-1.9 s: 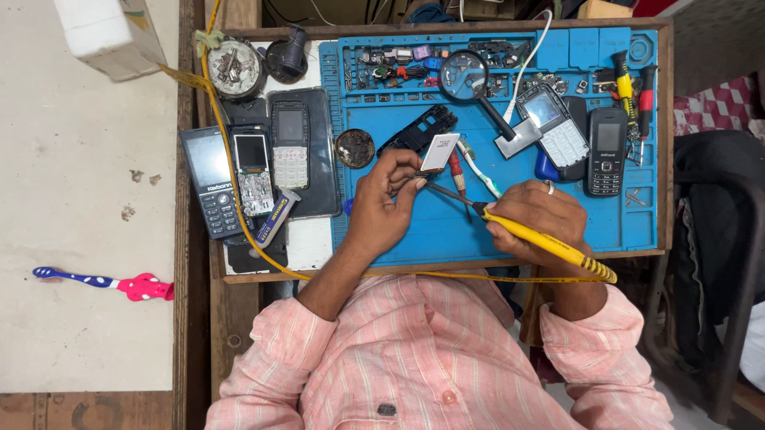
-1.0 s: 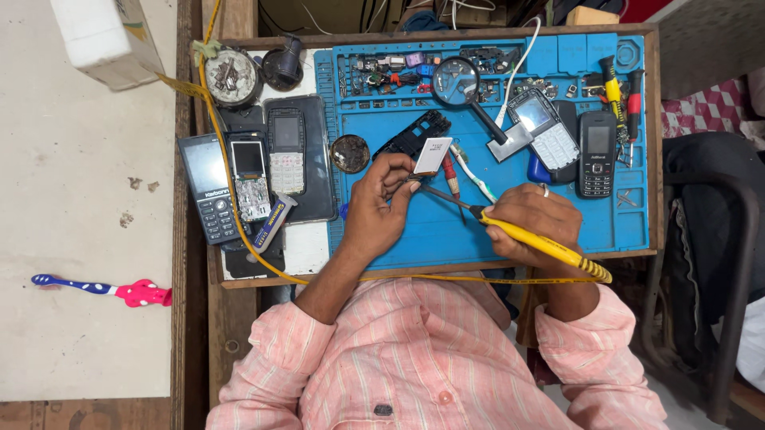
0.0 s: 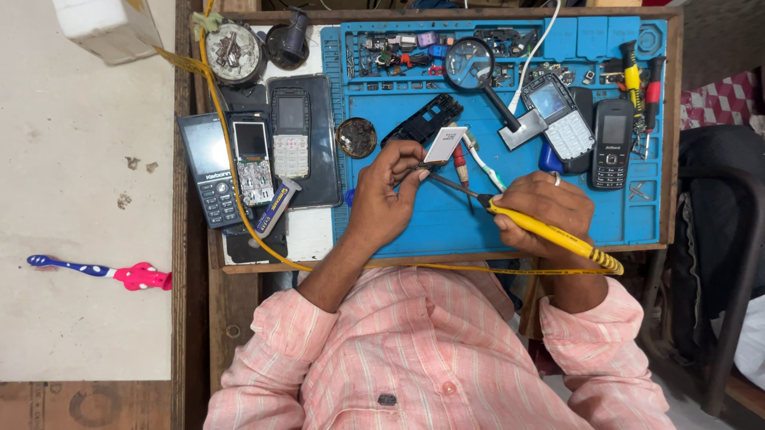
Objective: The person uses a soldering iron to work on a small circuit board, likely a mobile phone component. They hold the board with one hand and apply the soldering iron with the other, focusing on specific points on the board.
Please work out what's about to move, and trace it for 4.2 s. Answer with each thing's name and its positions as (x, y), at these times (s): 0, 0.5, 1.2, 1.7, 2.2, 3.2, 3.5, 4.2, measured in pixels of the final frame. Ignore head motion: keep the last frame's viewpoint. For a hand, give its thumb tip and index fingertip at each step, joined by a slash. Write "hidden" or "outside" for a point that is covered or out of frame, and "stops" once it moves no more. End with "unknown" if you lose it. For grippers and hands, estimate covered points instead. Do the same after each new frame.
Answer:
yellow soldering iron: (538, 228) (535, 233) (545, 240) (539, 234) (537, 231) (534, 235) (546, 238) (618, 223)
right hand: (489, 213)/(500, 199) (482, 215)/(495, 203) (494, 222)/(510, 208) (491, 216)/(505, 204) (487, 216)/(500, 201) (483, 214)/(497, 205) (496, 222)/(511, 207) (613, 228)/(631, 192)

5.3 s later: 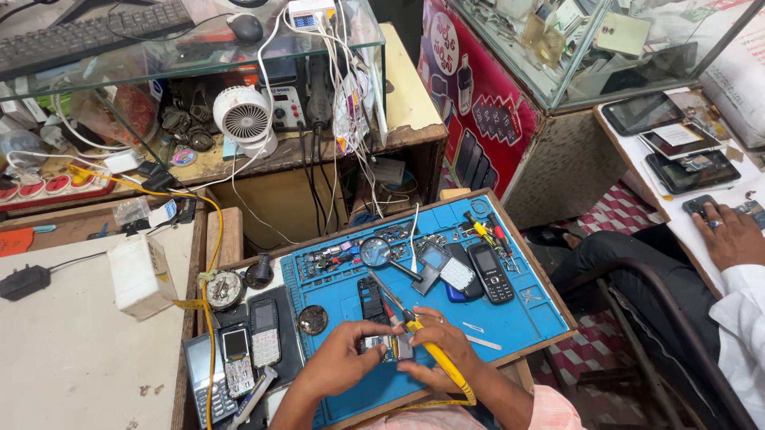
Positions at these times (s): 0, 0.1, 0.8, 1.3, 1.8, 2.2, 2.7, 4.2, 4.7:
yellow soldering iron: (433, 350) (433, 350) (433, 350) (432, 347) (428, 344) (426, 346) (424, 348) (418, 340) (420, 340)
small phone circuit board with white display: (386, 348) (386, 347) (389, 341) (389, 333) (393, 328) (392, 329) (391, 331) (386, 320) (387, 321)
left hand: (387, 347)/(400, 333) (386, 348)/(399, 334) (387, 344)/(385, 319) (393, 341)/(383, 309) (381, 330)/(375, 324) (379, 329)/(372, 324) (378, 327)/(371, 327) (372, 320)/(367, 314) (368, 323)/(369, 314)
right hand: (399, 370)/(414, 340) (398, 369)/(414, 337) (398, 364)/(413, 335) (396, 356)/(412, 329) (394, 347)/(410, 322) (390, 348)/(406, 323) (390, 351)/(404, 326) (384, 340)/(401, 316) (383, 341)/(402, 316)

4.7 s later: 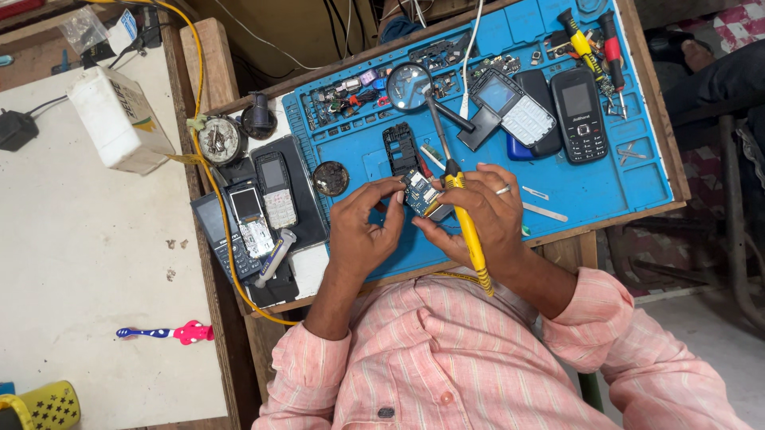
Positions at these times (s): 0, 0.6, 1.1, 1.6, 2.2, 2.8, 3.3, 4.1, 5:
yellow soldering iron: (466, 222) (467, 221) (469, 217) (476, 237) (470, 248) (510, 230) (540, 224) (526, 194) (517, 218)
small phone circuit board with white display: (424, 195) (423, 196) (423, 195) (424, 212) (419, 230) (384, 198) (352, 189) (378, 184) (387, 181)
left hand: (400, 195)/(401, 184) (401, 196)/(401, 185) (399, 203)/(406, 184) (399, 212)/(399, 185) (406, 238)/(408, 218) (382, 221)/(375, 210) (356, 201)/(344, 190) (386, 208)/(369, 191) (389, 205)/(371, 183)
right hand: (418, 217)/(445, 194) (416, 221)/(444, 195) (418, 218)/(447, 192) (433, 234)/(447, 216) (439, 246)/(437, 234) (461, 233)/(488, 209) (512, 229)/(512, 179) (498, 185)/(510, 153) (493, 220)/(491, 201)

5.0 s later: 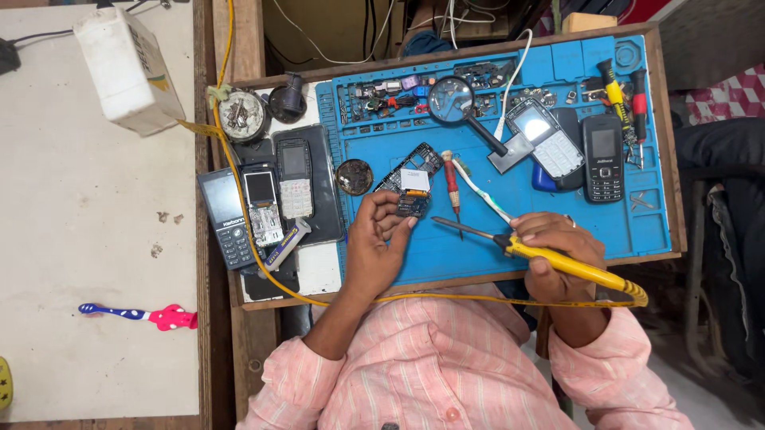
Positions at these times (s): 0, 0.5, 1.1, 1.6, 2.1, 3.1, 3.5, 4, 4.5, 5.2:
yellow soldering iron: (558, 260) (543, 252) (537, 257) (532, 254) (531, 257) (541, 267) (547, 256) (540, 258) (538, 257) (534, 253)
left hand: (412, 221)/(397, 196) (415, 220)/(404, 204) (414, 225)/(407, 208) (412, 224)/(407, 206) (412, 225)/(408, 209) (411, 225)/(406, 208) (409, 225)/(403, 208) (411, 225)/(404, 207) stops
right hand: (535, 259)/(530, 237) (520, 247)/(517, 229) (510, 250)/(509, 234) (502, 247)/(503, 235) (498, 247)/(499, 235) (512, 262)/(511, 244) (518, 247)/(516, 233) (508, 250)/(510, 235) (508, 248)/(509, 234) (503, 246)/(504, 232)

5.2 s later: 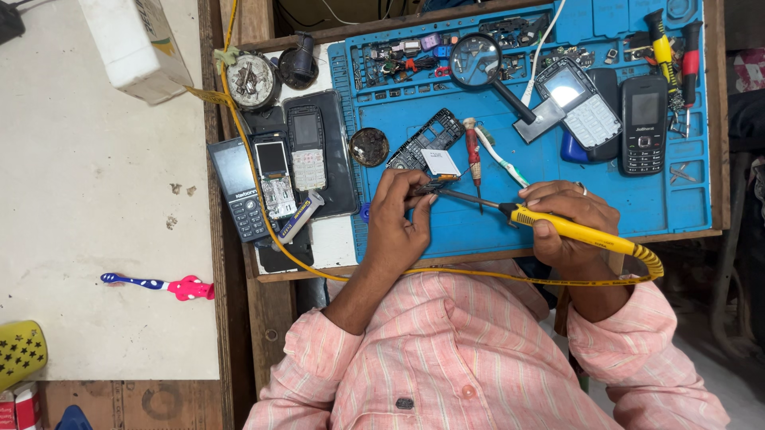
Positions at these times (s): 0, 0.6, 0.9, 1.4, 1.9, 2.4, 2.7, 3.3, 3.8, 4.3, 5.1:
yellow soldering iron: (567, 228) (564, 229) (564, 231) (574, 236) (612, 224) (631, 182) outside (731, 78) (703, 80) (681, 90) (695, 92)
small phone circuit board with white display: (438, 177) (437, 178) (436, 178) (435, 178) (430, 175) (425, 170) (429, 168) (421, 172) (428, 174) (418, 170) (422, 169)
left hand: (433, 195)/(429, 178) (432, 197)/(427, 179) (432, 197)/(429, 180) (431, 197)/(426, 177) (428, 198)/(420, 178) (432, 197)/(419, 173) (433, 195)/(423, 176) (420, 191)/(416, 176) (430, 197)/(423, 179) (426, 190)/(412, 171) (433, 192)/(418, 166)
right hand: (532, 220)/(533, 204) (527, 219)/(532, 203) (522, 217)/(528, 203) (535, 226)/(536, 208) (604, 226)/(611, 198) (615, 183)/(623, 158) (763, 67)/outside (733, 66)/(745, 47) (721, 74)/(705, 54) (684, 81)/(674, 59) (693, 86)/(685, 58)

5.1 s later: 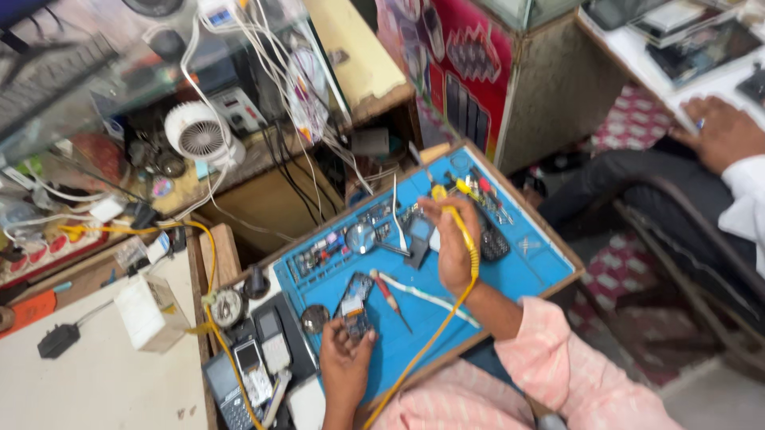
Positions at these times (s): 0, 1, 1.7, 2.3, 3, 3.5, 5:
yellow soldering iron: (454, 214) (416, 115) (445, 239) (478, 218) (450, 257) (473, 224) (451, 265)
right hand: (448, 213)/(439, 201) (434, 106)/(411, 94) (443, 231)/(425, 222) (484, 207)/(465, 198) (442, 250)/(431, 241) (488, 220)/(467, 211) (429, 268)/(426, 255)

